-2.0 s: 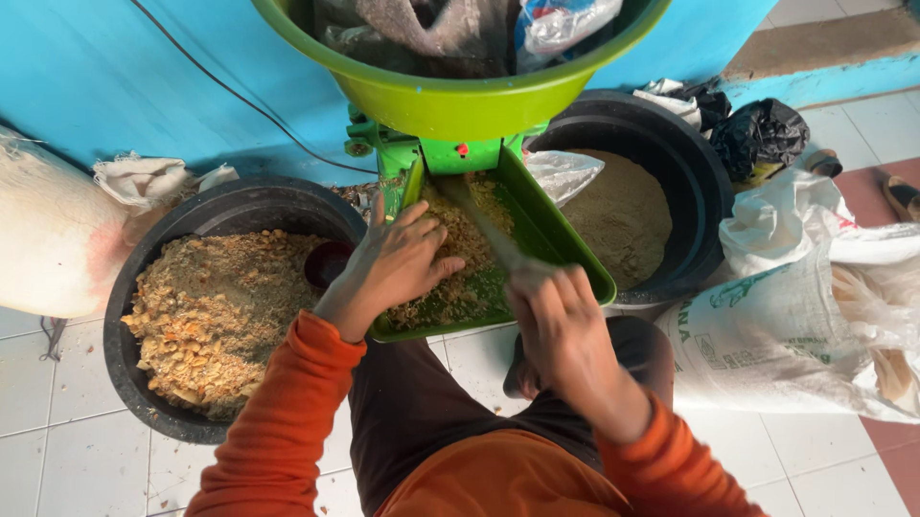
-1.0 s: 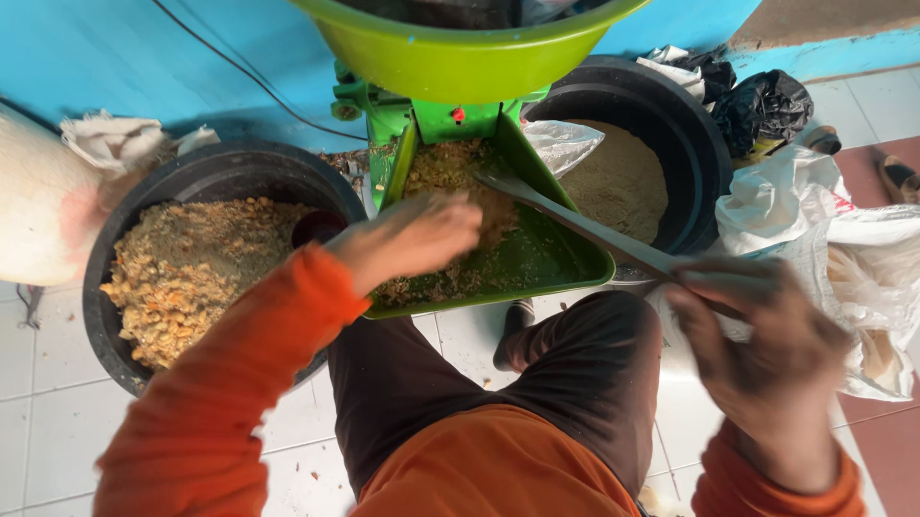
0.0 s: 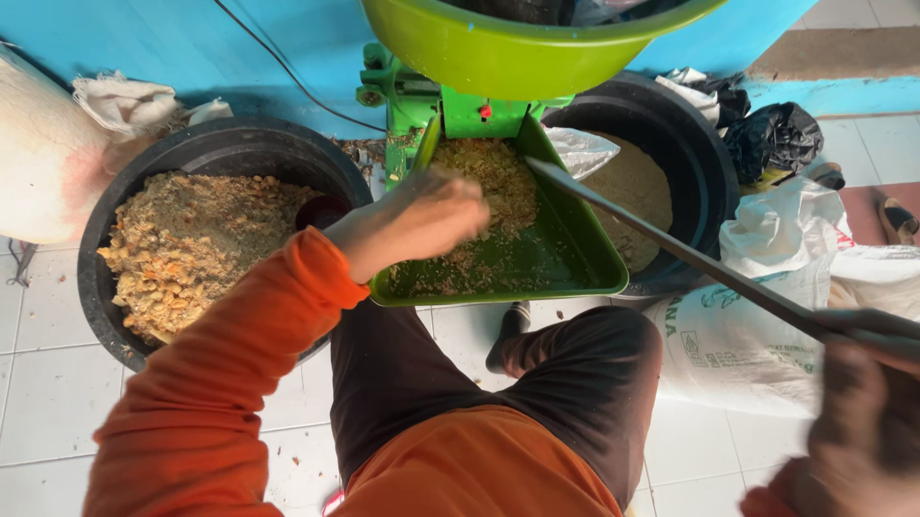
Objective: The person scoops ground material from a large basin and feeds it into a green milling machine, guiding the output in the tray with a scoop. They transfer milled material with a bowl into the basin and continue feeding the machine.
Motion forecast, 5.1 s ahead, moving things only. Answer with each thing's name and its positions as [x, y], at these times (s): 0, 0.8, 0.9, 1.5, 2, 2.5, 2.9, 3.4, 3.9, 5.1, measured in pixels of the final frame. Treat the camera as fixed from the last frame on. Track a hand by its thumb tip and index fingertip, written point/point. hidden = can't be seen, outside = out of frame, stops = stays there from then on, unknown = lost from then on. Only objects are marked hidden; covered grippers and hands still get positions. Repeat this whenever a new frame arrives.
wooden spatula: [683, 251] [582, 228] [568, 216] [558, 209] [563, 218] [524, 202] [598, 227] [599, 269] [740, 239] [590, 175]
left hand: [460, 230]/[460, 229] [447, 225]/[446, 205] [448, 229]/[442, 208] [448, 164]/[442, 177] [439, 206]/[454, 182] [445, 244]/[442, 222] [446, 228]/[463, 211] [476, 237]/[497, 204] [640, 249]/[640, 229] [625, 229]/[621, 217]
right hand: [805, 340]/[832, 343] [618, 273]/[641, 273] [606, 271]/[625, 267] [583, 266]/[600, 257] [589, 265]/[612, 265] [541, 250]/[556, 244] [713, 310]/[729, 308] [711, 343]/[721, 341] [807, 290]/[800, 292] [613, 172]/[610, 179]

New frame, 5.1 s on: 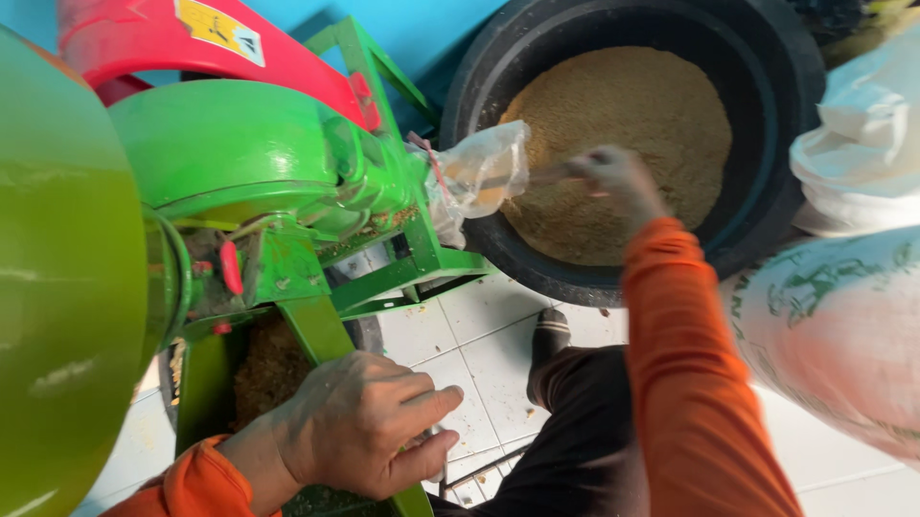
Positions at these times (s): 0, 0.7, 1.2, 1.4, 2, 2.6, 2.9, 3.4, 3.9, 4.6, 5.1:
wooden spatula: [543, 174] [498, 191] [593, 180] [564, 175] [572, 174] [621, 242] [584, 270] [575, 222] [678, 301] outside outside
clear plastic spout sleeve: [480, 169] [480, 169] [480, 169] [494, 167] [483, 165] [487, 171] [498, 174] [484, 189] stops
left hand: [447, 439]/[447, 408] [449, 437]/[448, 404] [471, 268]/[490, 250] [510, 164]/[518, 157] [531, 163]/[527, 167] [526, 171]/[526, 173] [524, 188]/[544, 166] [383, 442]/[385, 377] outside/[239, 513] outside/[261, 482] [292, 451]/[286, 424]
right hand: [572, 159]/[575, 165] [495, 171]/[502, 173] [657, 161]/[656, 164] [601, 153]/[597, 156] [598, 152]/[598, 155] [636, 239]/[647, 230] [609, 282]/[609, 267] [586, 250]/[595, 242] [835, 474]/[821, 426] outside outside

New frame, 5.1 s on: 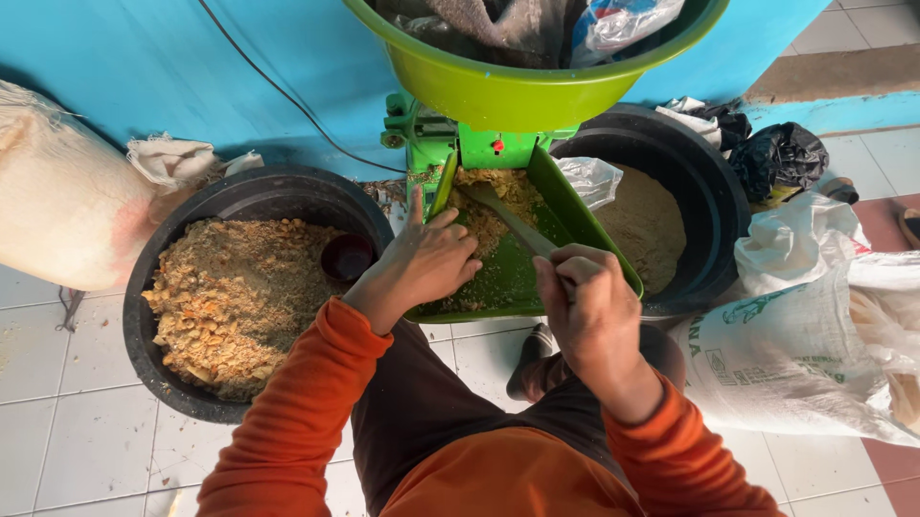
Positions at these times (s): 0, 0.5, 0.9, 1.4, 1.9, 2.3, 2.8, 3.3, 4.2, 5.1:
wooden spatula: [525, 231] [522, 222] [554, 235] [554, 219] [560, 215] [541, 232] [523, 229] [566, 245] [573, 259] [510, 228]
left hand: [478, 262]/[460, 252] [461, 257]/[457, 249] [464, 246]/[464, 239] [468, 227]/[455, 232] [461, 221]/[456, 228] [458, 218]/[453, 229] [461, 216]/[453, 224] [452, 262]/[437, 262] [444, 257]/[448, 247] [460, 251]/[466, 230]
right hand: [543, 264]/[572, 272] [541, 269]/[564, 274] [578, 276]/[604, 277] [585, 260]/[604, 267] [587, 250]/[609, 256] [561, 275]/[587, 281] [557, 283]/[580, 286] [599, 300]/[623, 302] [634, 329]/[650, 314] [531, 276]/[546, 274]

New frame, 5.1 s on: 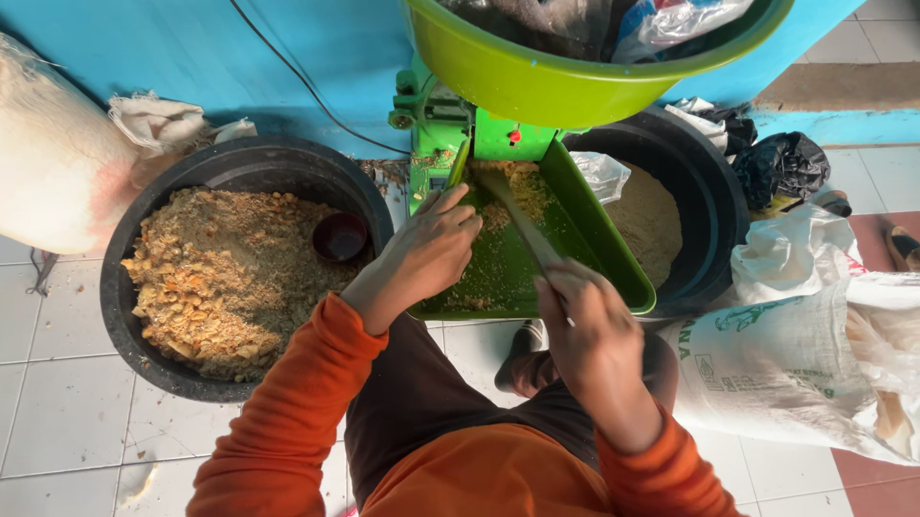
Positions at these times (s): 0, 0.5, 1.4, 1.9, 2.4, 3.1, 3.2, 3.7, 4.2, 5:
wooden spatula: [526, 228] [618, 276] [549, 244] [556, 237] [576, 244] [576, 331] [547, 346] [524, 228] [562, 222] [539, 229]
left hand: [466, 245]/[474, 224] [458, 223]/[451, 238] [471, 221]/[452, 229] [473, 223]/[468, 221] [468, 199]/[480, 183] [439, 233]/[457, 203] [444, 235]/[463, 204] [460, 254]/[478, 218] [467, 263]/[482, 235] [467, 265]/[480, 238]
right hand: [544, 280]/[561, 280] [661, 339]/[679, 333] [581, 293]/[603, 289] [584, 292]/[601, 286] [596, 289]/[617, 286] [666, 413]/[685, 383] [633, 424]/[649, 393] [533, 279]/[551, 275] [578, 269]/[593, 265] [569, 279]/[592, 275]

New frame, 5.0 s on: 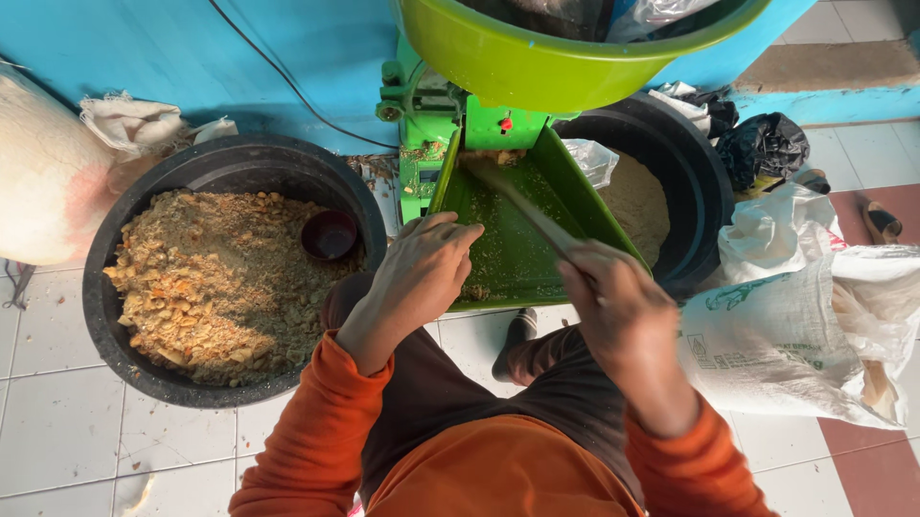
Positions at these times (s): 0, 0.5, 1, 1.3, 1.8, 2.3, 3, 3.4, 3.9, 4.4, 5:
wooden spatula: [535, 215] [562, 207] [548, 206] [573, 210] [542, 215] [529, 228] [547, 211] [540, 203] [553, 220] [526, 208] [541, 230]
left hand: [462, 256]/[474, 228] [466, 257]/[476, 228] [470, 248]/[472, 234] [472, 246]/[464, 255] [475, 255]/[476, 253] [474, 256]/[470, 253] [472, 255]/[471, 249] stops
right hand: [567, 264]/[590, 260] [578, 249]/[593, 244] [578, 250]/[592, 246] [611, 250]/[628, 246] [567, 250]/[578, 249] [555, 266]/[566, 267] [567, 249]/[577, 247] [554, 243]/[563, 235] [588, 264]/[593, 257] [536, 247]/[542, 236] [581, 279]/[583, 268]

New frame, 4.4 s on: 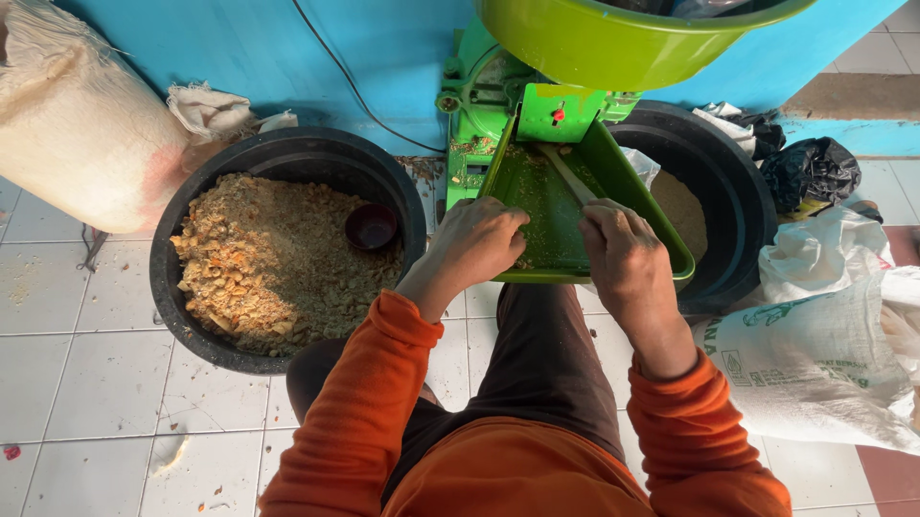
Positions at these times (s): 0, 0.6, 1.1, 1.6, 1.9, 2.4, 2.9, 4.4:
wooden spatula: [576, 185] [592, 202] [594, 180] [582, 196] [585, 184] [632, 210] [616, 189] [662, 193]
left hand: [516, 235]/[520, 222] [513, 235]/[517, 226] [512, 237]/[514, 228] [513, 236]/[518, 222] [511, 235]/[518, 220] [512, 237]/[518, 222] [514, 235]/[518, 222] [627, 205]/[629, 189]
right hand: [583, 223]/[590, 213] [628, 249]/[631, 239] [602, 216]/[607, 204] [608, 247]/[615, 236] [587, 219]/[593, 204] [655, 257]/[666, 246] [645, 234]/[654, 225] [722, 235]/[760, 200]

